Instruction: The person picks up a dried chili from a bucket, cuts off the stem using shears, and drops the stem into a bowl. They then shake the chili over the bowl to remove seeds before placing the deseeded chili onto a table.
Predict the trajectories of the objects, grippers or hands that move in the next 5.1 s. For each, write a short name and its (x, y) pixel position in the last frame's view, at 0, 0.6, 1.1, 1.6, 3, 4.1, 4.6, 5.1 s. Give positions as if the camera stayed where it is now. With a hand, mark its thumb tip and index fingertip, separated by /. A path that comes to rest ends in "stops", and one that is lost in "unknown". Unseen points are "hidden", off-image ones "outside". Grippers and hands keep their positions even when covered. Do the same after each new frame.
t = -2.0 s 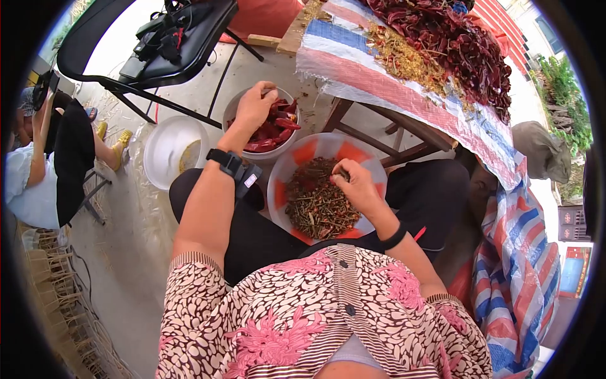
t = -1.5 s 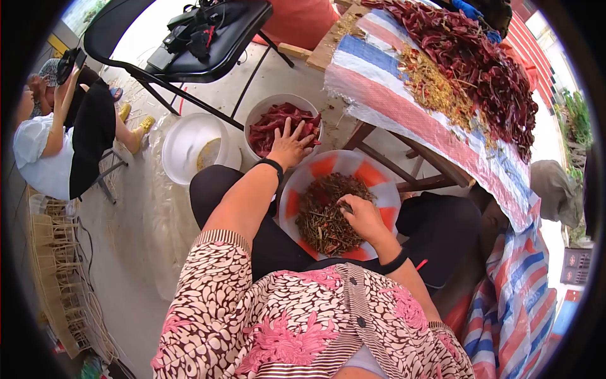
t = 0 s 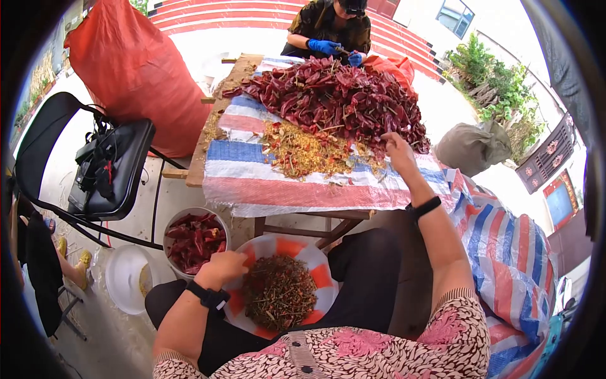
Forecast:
small blue-handled shears: hidden hidden hidden hidden hidden (355, 110) (290, 244) (290, 249)
small dried red chili: hidden hidden hidden hidden hidden (323, 124) (257, 241) (252, 247)
bunch of dried red chilies: (390, 121) (378, 118) (344, 140) (363, 152) (363, 152) (363, 152) hidden hidden
left hand: (246, 271)/(243, 262) (254, 273)/(254, 268) (263, 272)/(265, 270) (254, 271)/(257, 264) (245, 268)/(244, 262) (265, 253)/(271, 236) (254, 249)/(272, 238) (260, 253)/(267, 241)
right hand: (388, 143)/(383, 137) (377, 114)/(379, 111) (335, 122)/(335, 120) (314, 78)/(312, 72) (340, 99)/(340, 102) (336, 109)/(334, 108) (270, 240)/(268, 234) (268, 245)/(267, 238)

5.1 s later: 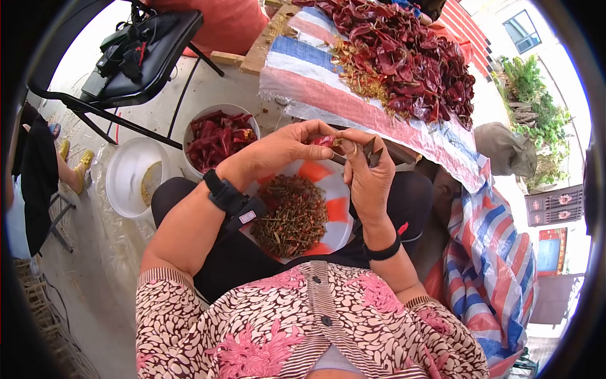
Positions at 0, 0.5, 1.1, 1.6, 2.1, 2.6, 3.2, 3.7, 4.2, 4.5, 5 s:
small blue-handled shears: (371, 154) (355, 154) (345, 177) (334, 181) (411, 124) (436, 116) (347, 182) (354, 162) (351, 182) (357, 177) (348, 185)
long dried red chili: hidden hidden hidden hidden hidden hidden (311, 145) (307, 167) (309, 175) (320, 179) (316, 179)
left hand: (332, 151)/(338, 142) (330, 148)/(327, 149) (331, 149)/(330, 159) (249, 145)/(251, 137) (245, 160)/(246, 144) (279, 158)/(281, 148) (313, 142)/(326, 141) (317, 151)/(329, 162) (323, 157)/(331, 168) (327, 169)/(331, 176) (328, 189)/(325, 189)
right hand: (347, 144)/(346, 136) (334, 143)/(337, 138) (354, 136)/(346, 137) (324, 182)/(324, 178) (407, 125)/(412, 118) (426, 110)/(436, 98) (327, 173)/(332, 154) (336, 153)/(326, 142) (339, 172)/(336, 160) (337, 167)/(341, 167) (339, 169)/(332, 172)

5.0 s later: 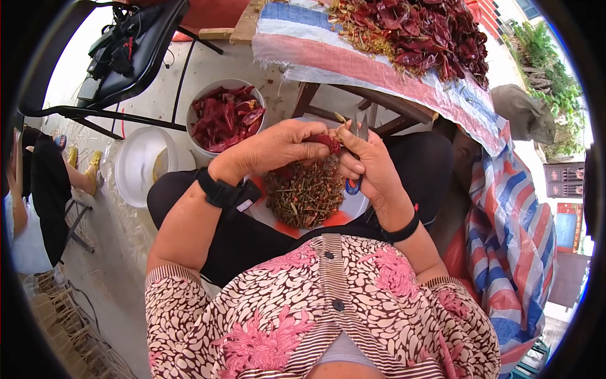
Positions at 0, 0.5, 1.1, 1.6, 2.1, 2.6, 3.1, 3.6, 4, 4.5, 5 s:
small blue-handled shears: (357, 147) (350, 166) (350, 152) (341, 164) (347, 155) (334, 152) (352, 161) (341, 158) (337, 164) (331, 162) (338, 174)
long dried red chili: (320, 142) (321, 153) (329, 187) (318, 163) (310, 136) (311, 147) (314, 158) (311, 145) (314, 151) (310, 154) (312, 164)
left hand: (334, 153)/(331, 153) (325, 163)/(316, 165) (332, 198)/(334, 197) (325, 175)/(324, 184) (320, 142)/(321, 152) (323, 160)/(321, 162) (320, 173)/(320, 178) (320, 158)/(324, 156) (323, 164)/(327, 167) (321, 166)/(322, 172) (321, 179)/(327, 179)
right hand: (345, 129)/(338, 134) (340, 141)/(332, 145) (337, 136)/(335, 143) (333, 168)/(340, 158) (334, 163)/(343, 139) (333, 161)/(332, 155) (353, 146)/(332, 160) (331, 166)/(336, 148) (344, 161)/(329, 170) (331, 167)/(325, 163) (347, 163)/(327, 177)

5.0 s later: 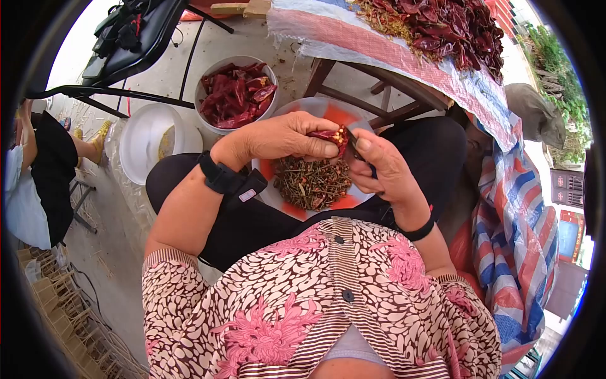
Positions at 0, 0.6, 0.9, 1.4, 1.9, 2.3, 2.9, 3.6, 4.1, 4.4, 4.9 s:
small blue-handled shears: (356, 149) (360, 154) (338, 161) (336, 162) (403, 112) (445, 43) (462, 49) (392, 87) (381, 93) (379, 105) (373, 106)
long dried red chili: (329, 137) (292, 114) hidden hidden hidden hidden hidden hidden hidden hidden hidden
plump dried red chili: hidden hidden hidden hidden hidden hidden (441, 42) (343, 90) (338, 90) (339, 89) (332, 101)
left hand: (338, 153)/(343, 155) (292, 126)/(292, 124) (251, 97)/(255, 80) (288, 126)/(293, 115) (294, 126)/(297, 115) (293, 120)/(296, 110) (292, 114)/(294, 111) (351, 96)/(358, 80) (352, 106)/(358, 84) (343, 99)/(343, 89) (346, 108)/(340, 111)
right hand: (366, 138)/(343, 152) (362, 143)/(350, 156) (333, 172)/(340, 154) (336, 173)/(334, 156) (388, 108)/(388, 103) (436, 44)/(443, 41) (449, 47)/(456, 42) (375, 88)/(382, 67) (354, 97)/(357, 87) (353, 98)/(363, 88) (349, 97)/(355, 91)

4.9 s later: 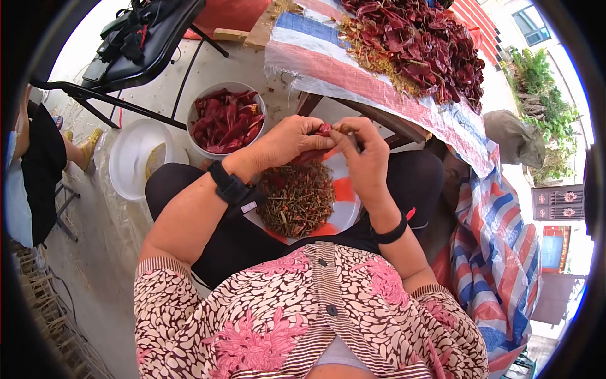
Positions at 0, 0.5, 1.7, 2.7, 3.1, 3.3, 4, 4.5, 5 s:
small blue-handled shears: (356, 142) (361, 147) (327, 169) (434, 90) (473, 56) (488, 58) (442, 102) (405, 135) hidden
plump dried red chili: (320, 135) (332, 149) (289, 140) hidden hidden hidden hidden hidden hidden
long dry chili stalk: hidden hidden hidden (421, 61) (439, 46) (450, 40) (326, 162) hidden hidden
left hand: (332, 142)/(326, 145) (343, 159)/(351, 158) (284, 153)/(298, 144) (264, 136)/(270, 123) (272, 131)/(275, 121) (283, 125)/(286, 115) (318, 120)/(321, 132) (295, 107)/(300, 106) (280, 104)/(285, 101)
right hand: (335, 133)/(341, 128) (353, 130)/(345, 133) (318, 176)/(323, 169) (439, 66)/(438, 68) (465, 44)/(461, 43) (480, 45)/(473, 41) (339, 158)/(340, 145) (392, 131)/(388, 126) (281, 181)/(282, 178)

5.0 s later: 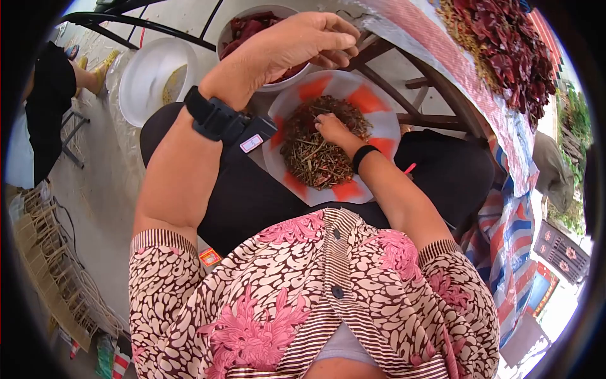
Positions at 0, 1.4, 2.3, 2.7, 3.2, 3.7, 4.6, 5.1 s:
small blue-handled shears: hidden (326, 100) (520, 88) (506, 98) (476, 119) (469, 116) (513, 143) (439, 139)
thin dried red chili: hidden hidden hidden (526, 99) (494, 62) (410, 74) (424, 77) (360, 40)
left hand: (351, 40)/(356, 39) outside (355, 29)/(362, 20) (373, 54)/(377, 50) (415, 69)/(417, 58) (429, 90)/(433, 75) (428, 68)/(438, 80) (362, 46)/(363, 39)
right hand: (316, 125)/(317, 122) (317, 67)/(308, 70) (509, 78)/(508, 79) (534, 101)/(535, 103) (495, 86)/(491, 83) (455, 99)/(447, 87) (515, 115)/(501, 111) (431, 145)/(436, 134)

